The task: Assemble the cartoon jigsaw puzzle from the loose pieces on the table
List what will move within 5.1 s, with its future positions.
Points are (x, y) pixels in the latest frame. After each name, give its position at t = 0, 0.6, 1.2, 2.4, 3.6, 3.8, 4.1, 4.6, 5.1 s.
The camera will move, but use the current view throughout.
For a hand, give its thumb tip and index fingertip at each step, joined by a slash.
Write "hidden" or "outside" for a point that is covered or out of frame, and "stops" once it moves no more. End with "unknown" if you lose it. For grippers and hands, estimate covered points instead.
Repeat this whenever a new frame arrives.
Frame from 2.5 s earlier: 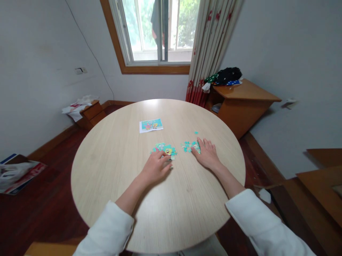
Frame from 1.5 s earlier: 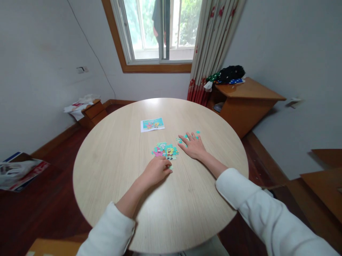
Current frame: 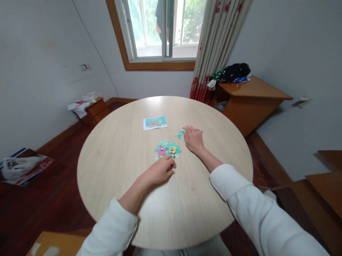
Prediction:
partly assembled cartoon puzzle: (168, 149) (168, 149) (167, 151) hidden (174, 176) stops
pale turquoise puzzle piece: (173, 169) (155, 147) (140, 143) (145, 144) (150, 151) (155, 154) (157, 155) (157, 156) (154, 154)
left hand: (172, 172)/(175, 170) (158, 149)/(158, 147) (146, 139)/(144, 141) (150, 144)/(146, 141) (157, 155)/(152, 153) (159, 158)/(155, 154) (159, 159)/(157, 155) (159, 160)/(157, 155) (157, 157)/(154, 153)
right hand: (185, 132)/(183, 129) (184, 135)/(179, 133) (158, 158)/(159, 146) unknown

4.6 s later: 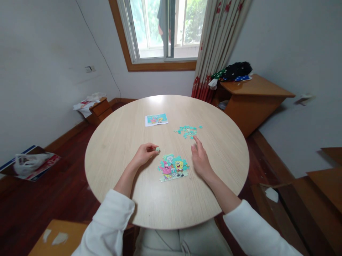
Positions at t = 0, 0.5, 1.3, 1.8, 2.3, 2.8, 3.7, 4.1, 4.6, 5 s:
pale turquoise puzzle piece: (158, 149) (155, 147) (157, 147) (153, 146) (149, 144) (152, 144) (152, 146) (154, 147) (152, 147) (150, 146)
left hand: (160, 153)/(158, 149) (158, 149)/(155, 147) (157, 149)/(158, 146) (157, 147)/(152, 145) (155, 143)/(151, 142) (154, 145)/(150, 141) (158, 149)/(156, 146) (157, 149)/(157, 147) (159, 149)/(154, 147) (157, 145)/(155, 146)

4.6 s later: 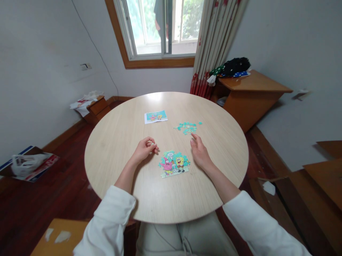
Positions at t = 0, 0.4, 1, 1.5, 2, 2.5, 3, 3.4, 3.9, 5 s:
left hand: (159, 145)/(154, 144) (157, 142)/(155, 143) (153, 146)/(153, 142) (154, 145)/(153, 141) (152, 142)/(154, 142) (153, 139)/(153, 144) (154, 138)/(153, 145) (154, 138)/(146, 148) (152, 138)/(148, 147) (147, 141)/(144, 148)
right hand: (190, 140)/(190, 134) (190, 140)/(190, 134) (189, 134)/(184, 131) (180, 132)/(180, 127) (181, 133)/(175, 131) (176, 135)/(175, 135) (177, 135)/(176, 135) stops

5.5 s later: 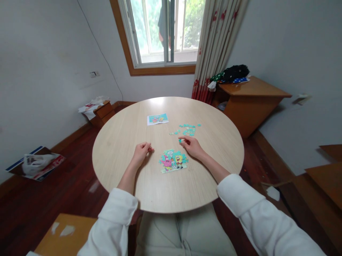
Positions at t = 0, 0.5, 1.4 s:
turquoise puzzle piece: (181, 141) (184, 147) (193, 159)
left hand: (152, 143)/(148, 150) (151, 151)/(150, 157) (156, 158)/(156, 163)
right hand: (181, 143)/(178, 140) (185, 150)/(183, 146) (192, 162)/(190, 157)

